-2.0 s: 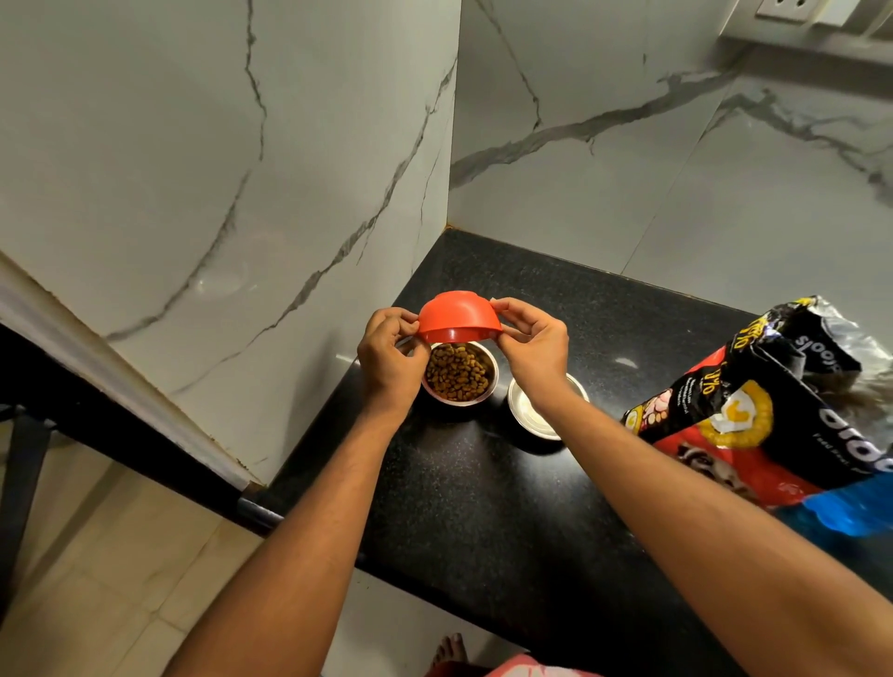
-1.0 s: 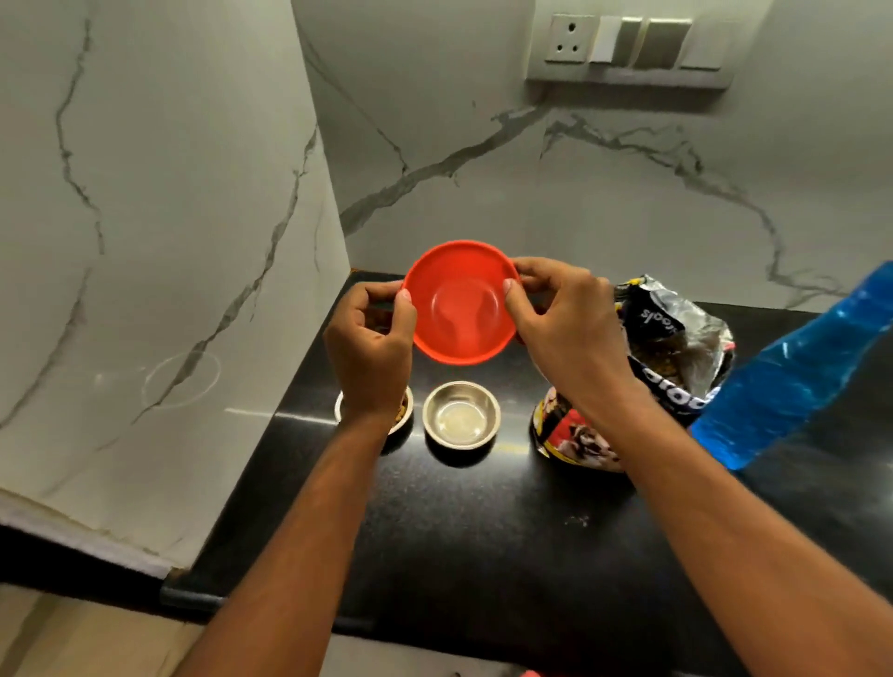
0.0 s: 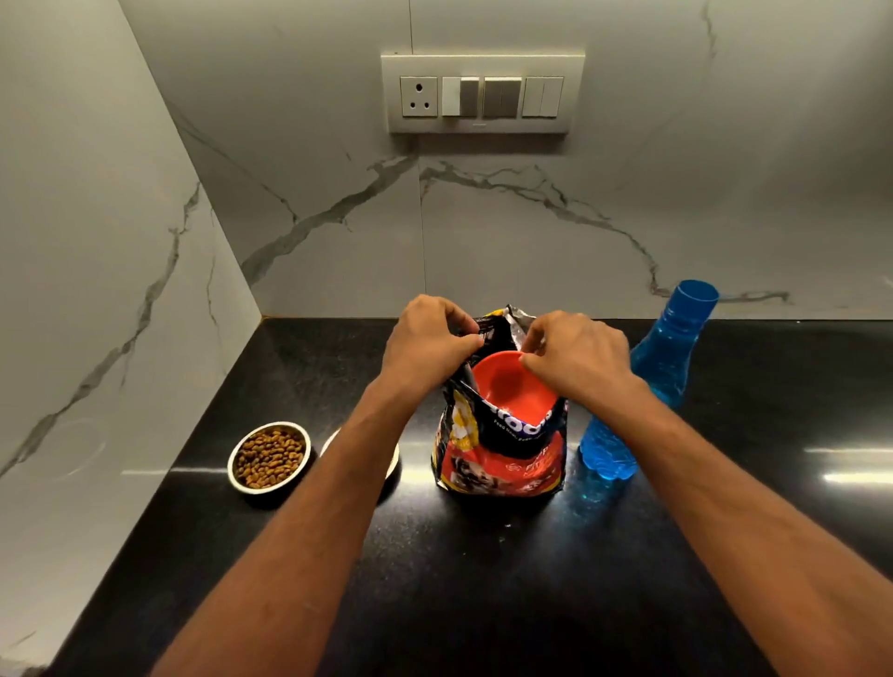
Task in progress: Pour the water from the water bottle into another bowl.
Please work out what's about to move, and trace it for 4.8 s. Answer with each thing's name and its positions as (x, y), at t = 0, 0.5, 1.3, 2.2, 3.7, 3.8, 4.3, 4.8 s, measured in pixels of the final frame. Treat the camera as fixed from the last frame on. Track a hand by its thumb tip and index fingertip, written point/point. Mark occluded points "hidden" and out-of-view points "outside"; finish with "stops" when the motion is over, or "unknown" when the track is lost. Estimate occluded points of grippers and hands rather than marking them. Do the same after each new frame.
blue plastic water bottle: (652, 380) (652, 380) (649, 387) (535, 484) (447, 624) (447, 622) (452, 612) (450, 611)
left hand: (484, 338)/(480, 333) (541, 344)/(534, 337) (662, 435)/(631, 361) (466, 513)/(465, 483) (333, 480)/(329, 478) stops
right hand: (523, 348)/(525, 342) (562, 344)/(554, 336) (619, 433)/(644, 376) (498, 578)/(521, 466) (372, 633)/(401, 531) (372, 632)/(401, 532) (376, 620)/(408, 522) (378, 619)/(407, 522)

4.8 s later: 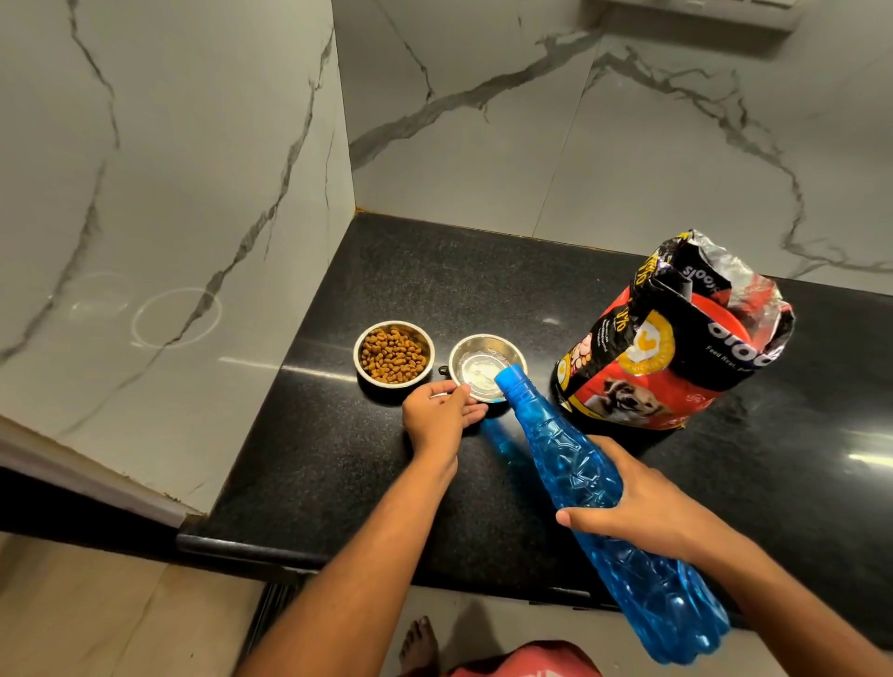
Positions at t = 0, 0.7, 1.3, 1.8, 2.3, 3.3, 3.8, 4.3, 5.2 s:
blue plastic water bottle: (611, 522) (613, 521) (611, 521) (613, 520) (610, 502) (779, 439) (786, 383) (800, 365) (789, 363)
left hand: (466, 388)/(458, 384) (467, 389)/(458, 387) (466, 389)/(458, 386) (465, 388)/(457, 386) (465, 388)/(458, 386) (468, 401)/(469, 400) (490, 422)/(489, 421) (521, 441)/(522, 439) (785, 448)/(777, 413)
right hand: (559, 519)/(568, 436) (559, 517)/(569, 437) (556, 516)/(567, 438) (559, 516)/(570, 436) (563, 509)/(581, 417) (733, 492)/(826, 413) (762, 425)/(846, 354) (784, 410)/(858, 340) (793, 421)/(852, 361)

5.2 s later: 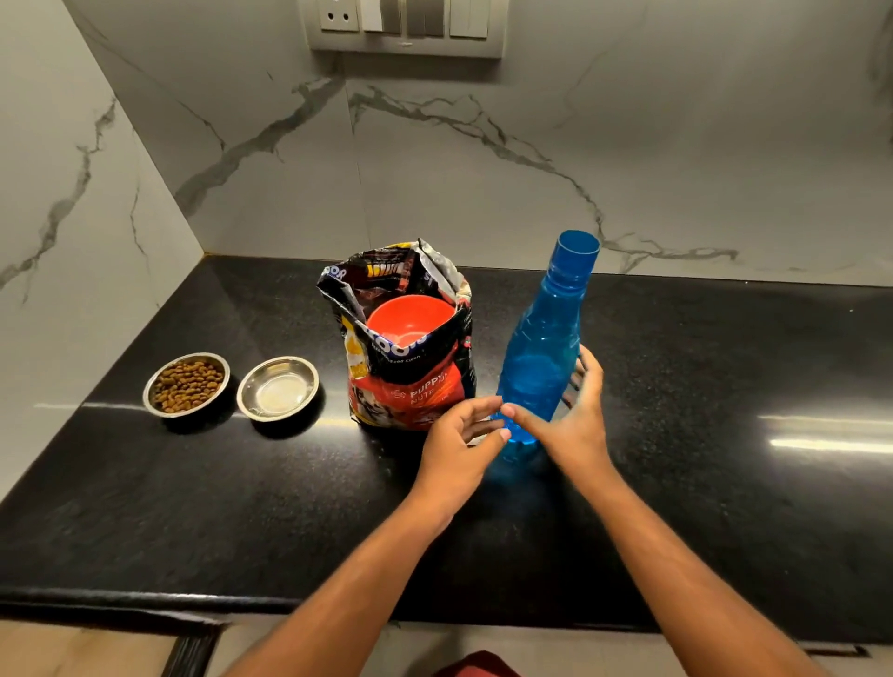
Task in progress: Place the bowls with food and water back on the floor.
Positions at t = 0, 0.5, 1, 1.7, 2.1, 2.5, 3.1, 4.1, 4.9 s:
blue plastic water bottle: (541, 352) (542, 377) (542, 377) (542, 377) (542, 377) (542, 377) (542, 377) (542, 377) hidden
steel bowl of kibble: (187, 385) (187, 385) (187, 385) (187, 385) (188, 384) (186, 391) (168, 406) (55, 498) outside
steel water bowl: (278, 389) (278, 389) (278, 389) (277, 387) (277, 388) (276, 390) (266, 398) (176, 438) outside
left hand: (505, 433)/(501, 400) (362, 465)/(368, 453) (127, 425)/(125, 420) (146, 393)/(151, 389) (151, 394)/(156, 388) (148, 402)/(154, 396) (129, 420)/(134, 412) (5, 535)/(11, 522) outside
right hand: (505, 406)/(569, 344) (379, 461)/(375, 440) (296, 399)/(320, 388) (306, 395)/(307, 383) (304, 399)/(303, 387) (305, 400)/(296, 391) (295, 407)/(287, 391) (214, 432)/(186, 427) (21, 639)/outside

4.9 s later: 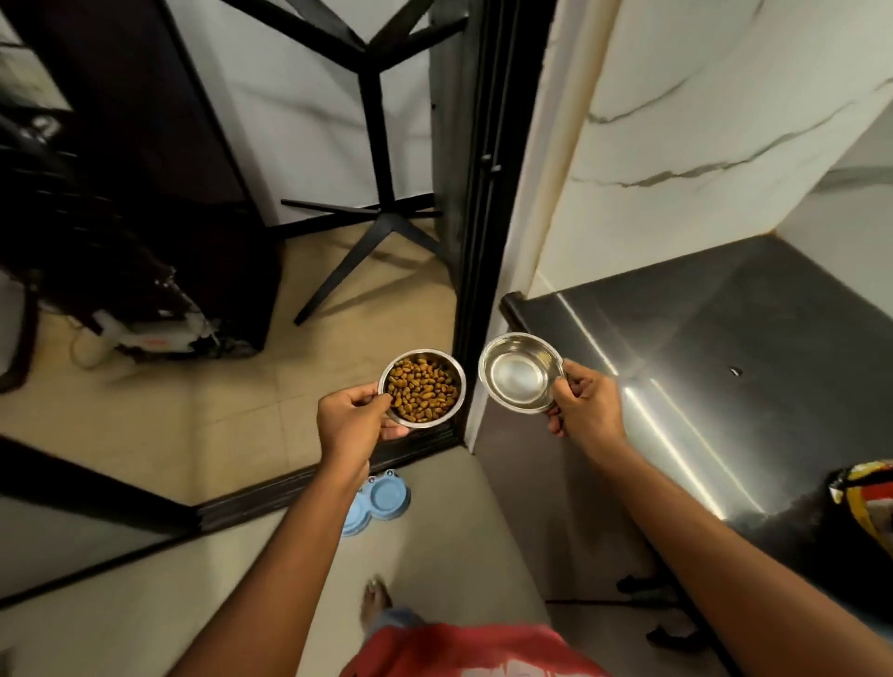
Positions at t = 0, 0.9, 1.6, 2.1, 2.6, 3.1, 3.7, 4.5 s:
steel bowl of kibble: (421, 388) (237, 489) (283, 509) (313, 515) (330, 511) (340, 513) stops
steel water bowl: (520, 373) (359, 438) (365, 464) (373, 480) (377, 487) (384, 491) stops
left hand: (387, 400)/(388, 387) (208, 509)/(213, 501) (262, 527)/(263, 521) (296, 530)/(297, 526) (318, 524)/(320, 521) (329, 525)/(330, 520) stops
right hand: (560, 383)/(537, 375) (388, 447)/(368, 430) (382, 466)/(372, 460) (386, 482)/(386, 467) (391, 487)/(385, 476) (397, 490)/(391, 483) (398, 493)/(394, 484) (398, 491)/(398, 485)

